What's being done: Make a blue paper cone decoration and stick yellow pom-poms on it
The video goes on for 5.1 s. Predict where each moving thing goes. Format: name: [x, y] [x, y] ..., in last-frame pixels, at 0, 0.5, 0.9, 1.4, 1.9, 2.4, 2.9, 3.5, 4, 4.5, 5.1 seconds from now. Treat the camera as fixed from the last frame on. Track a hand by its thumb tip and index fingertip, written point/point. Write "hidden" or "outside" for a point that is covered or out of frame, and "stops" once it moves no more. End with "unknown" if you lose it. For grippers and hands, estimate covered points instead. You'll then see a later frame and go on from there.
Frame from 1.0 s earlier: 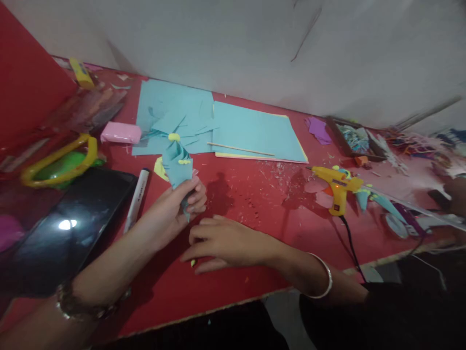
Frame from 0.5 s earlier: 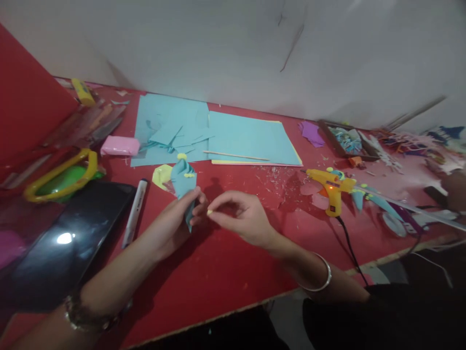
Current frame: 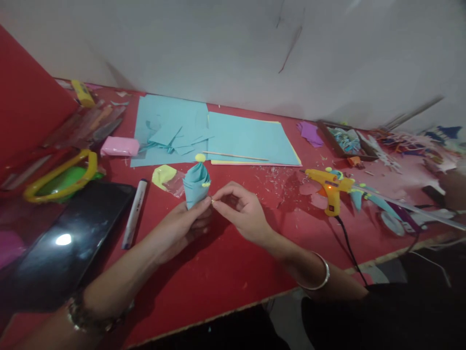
left hand: [214, 197]/[202, 213] [215, 201]/[209, 213] [215, 201]/[207, 215] [213, 197]/[214, 206] [212, 197]/[212, 208] [212, 196]/[212, 208] [214, 196]/[205, 213] [213, 197]/[208, 211] [213, 201]/[209, 208] [214, 198]/[213, 203] [215, 197]/[204, 211]
right hand: [214, 203]/[214, 203] [216, 204]/[210, 204] [215, 203]/[215, 208] [229, 185]/[221, 185] [226, 188]/[219, 190] [226, 187]/[224, 197] [223, 190]/[218, 184] [218, 199]/[212, 199] [211, 210]/[212, 209] [224, 191]/[223, 193] [222, 191]/[220, 193]

